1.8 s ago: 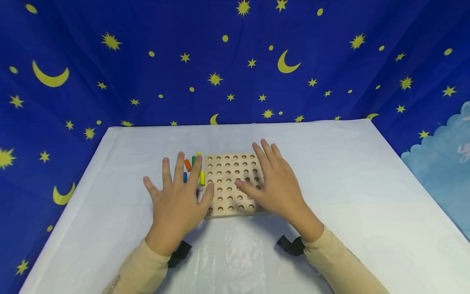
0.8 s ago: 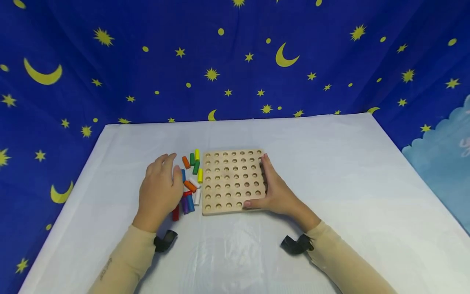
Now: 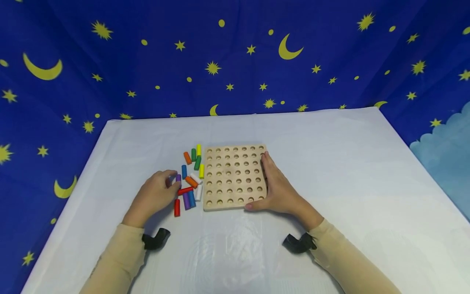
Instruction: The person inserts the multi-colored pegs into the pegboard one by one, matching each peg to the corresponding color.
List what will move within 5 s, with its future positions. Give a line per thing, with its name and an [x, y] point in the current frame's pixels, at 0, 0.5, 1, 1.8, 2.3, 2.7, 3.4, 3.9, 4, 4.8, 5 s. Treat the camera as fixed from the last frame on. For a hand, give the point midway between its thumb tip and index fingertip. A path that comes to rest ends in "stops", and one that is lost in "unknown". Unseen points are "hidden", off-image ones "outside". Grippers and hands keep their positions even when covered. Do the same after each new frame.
purple peg: [178, 178] [177, 176] [200, 153] [217, 142] [219, 147] stops
purple peg: [187, 202] [187, 202] [187, 202] [187, 202] [187, 202] [187, 202] [187, 202] [184, 197] [187, 197] [190, 171] [199, 154]
left hand: [177, 179] [178, 176] [200, 154] [217, 145] [218, 148] [200, 136] [174, 201] [184, 202] [186, 201] [191, 174] [199, 157]

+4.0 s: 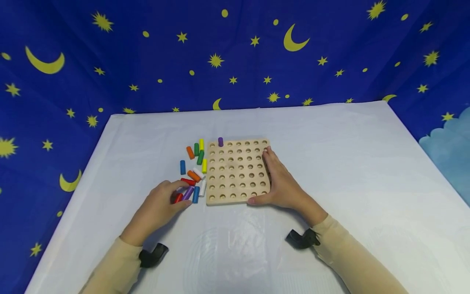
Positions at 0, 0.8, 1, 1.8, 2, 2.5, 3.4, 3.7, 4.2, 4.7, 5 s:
purple peg: [189, 193] [192, 167] [202, 150] [212, 137] [212, 138] [211, 142] stops
red peg: [179, 198] [179, 198] [179, 198] [179, 198] [179, 198] [179, 198] [174, 199] [175, 197] [185, 180] [208, 156] [218, 149]
left hand: [189, 196] [194, 169] [202, 152] [213, 139] [212, 141] [203, 140] [179, 201] [178, 201] [187, 184] [211, 158] [219, 152]

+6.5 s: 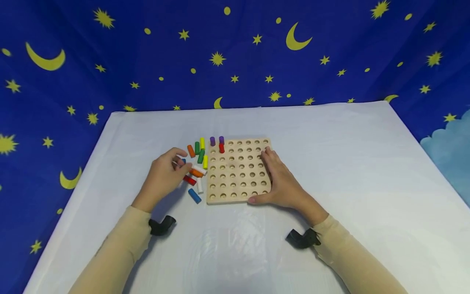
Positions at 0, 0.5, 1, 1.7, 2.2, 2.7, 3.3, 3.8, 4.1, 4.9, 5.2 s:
red peg: [189, 180] [188, 179] [195, 175] [206, 151] [212, 147] stops
orange peg: [197, 173] [197, 173] [197, 173] [197, 173] [197, 173] [197, 173] [193, 171] [194, 168] [197, 163] [219, 155] [221, 153]
left hand: [188, 161] [187, 184] [194, 177] [206, 153] [211, 146] [202, 146] [195, 174] [195, 171] [197, 164] [220, 157] [222, 155]

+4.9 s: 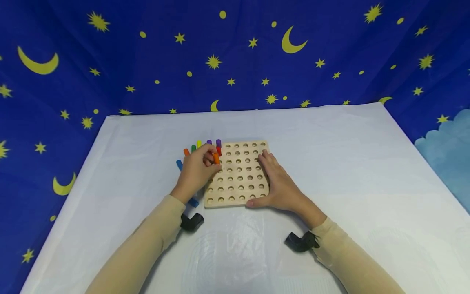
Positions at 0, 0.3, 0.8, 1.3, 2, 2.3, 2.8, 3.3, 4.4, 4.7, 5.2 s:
orange peg: [187, 153] [187, 153] [187, 153] [187, 153] [188, 153] [186, 153] [192, 155] [205, 158] [209, 159] stops
left hand: [217, 160] [219, 158] [214, 160] [184, 155] [187, 154] [186, 155] [192, 155] [206, 158] [209, 159] [198, 161] [189, 199]

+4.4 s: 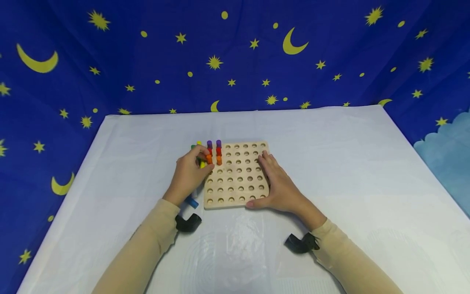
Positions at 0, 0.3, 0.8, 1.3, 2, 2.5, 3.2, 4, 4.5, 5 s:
blue peg: [192, 202] [192, 202] [188, 200] [187, 193] [215, 171] [217, 167] stops
blue peg: [179, 166] [179, 166] [179, 166] [179, 166] [179, 166] [179, 166] [179, 166] [179, 165] [185, 167] [203, 169]
left hand: [209, 160] [198, 162] [189, 199] [188, 194] [216, 172] [220, 166] [220, 168] [178, 163] [186, 167] [205, 168]

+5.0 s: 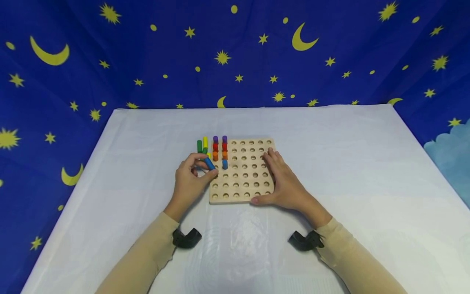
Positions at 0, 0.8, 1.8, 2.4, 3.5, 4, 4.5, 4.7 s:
white peg: hidden hidden hidden [201, 180] [225, 171] stops
left hand: [211, 164] [216, 163] [194, 175] [204, 182] [226, 173] [210, 165] [201, 166] [201, 167]

